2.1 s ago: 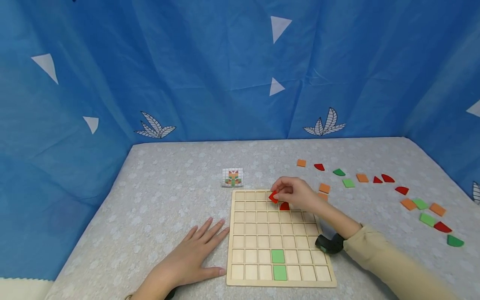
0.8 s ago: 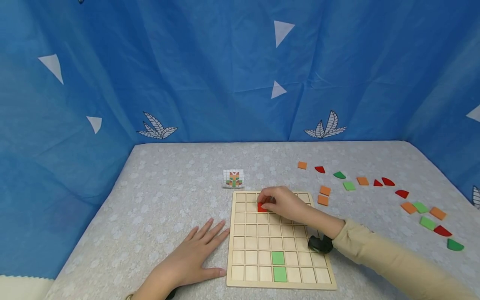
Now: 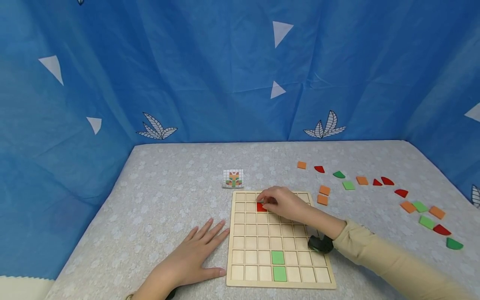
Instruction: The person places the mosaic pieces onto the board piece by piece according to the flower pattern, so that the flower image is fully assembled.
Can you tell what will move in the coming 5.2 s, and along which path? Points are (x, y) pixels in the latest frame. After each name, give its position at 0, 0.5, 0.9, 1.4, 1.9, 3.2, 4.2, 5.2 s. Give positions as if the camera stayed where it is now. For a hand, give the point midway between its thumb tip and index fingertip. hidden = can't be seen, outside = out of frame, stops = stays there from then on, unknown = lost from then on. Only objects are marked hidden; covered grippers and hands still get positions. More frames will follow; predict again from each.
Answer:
orange square mosaic piece: (323, 199) (323, 199) (323, 199) (322, 199) (321, 196) (320, 194) (301, 209) (289, 217)
right hand: (259, 207) (270, 199) (314, 194) (321, 197) (320, 199) (319, 196) (298, 213) (287, 220)

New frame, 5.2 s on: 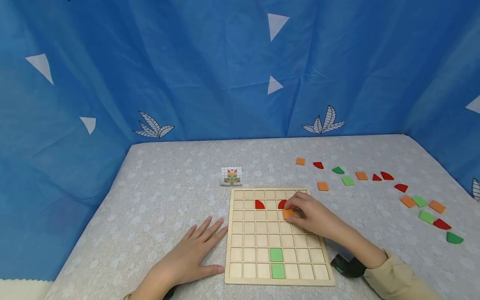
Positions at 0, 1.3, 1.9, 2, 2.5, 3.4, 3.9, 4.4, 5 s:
right hand: (287, 217) (285, 218) (302, 201) (308, 196) (327, 190) stops

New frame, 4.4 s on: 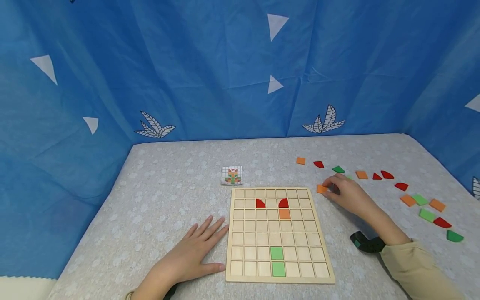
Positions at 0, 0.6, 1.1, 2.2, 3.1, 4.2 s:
orange square mosaic piece: (322, 189) (321, 190) (321, 196) (324, 202) (323, 196) (273, 211)
right hand: (325, 192) (325, 192) (326, 190) (321, 205) (325, 195) (275, 210)

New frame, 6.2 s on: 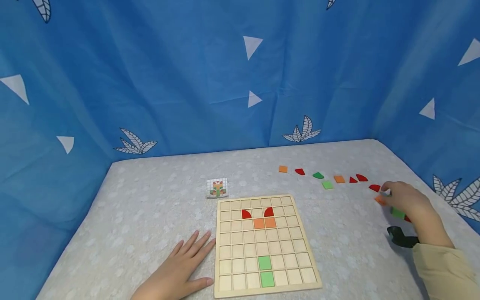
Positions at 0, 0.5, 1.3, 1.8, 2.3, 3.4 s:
orange square mosaic piece: (380, 200) (367, 197) (353, 194) (307, 189) (257, 216) (249, 224)

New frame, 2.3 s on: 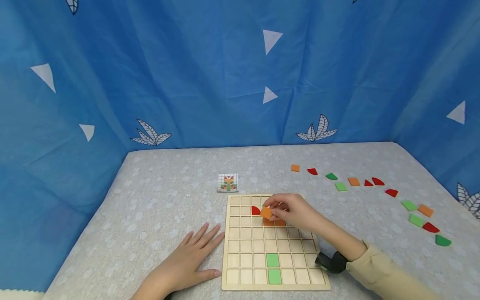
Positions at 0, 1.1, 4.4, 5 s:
orange square mosaic piece: (266, 213) (257, 221) stops
red quarter-circle mosaic piece: (431, 227) (431, 227) (419, 224) (345, 208)
right hand: (269, 212) (257, 220) (427, 223) (349, 207)

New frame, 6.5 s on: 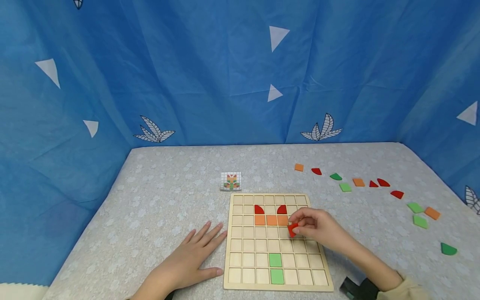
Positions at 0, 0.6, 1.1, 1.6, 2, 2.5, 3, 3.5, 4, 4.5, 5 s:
red quarter-circle mosaic piece: (293, 230) (290, 232) (290, 232) (289, 227) (285, 232) (285, 233) (286, 240) (288, 244) stops
right hand: (291, 230) (291, 233) (290, 233) (290, 228) (287, 232) (286, 233) (284, 235) (284, 242) (283, 247) stops

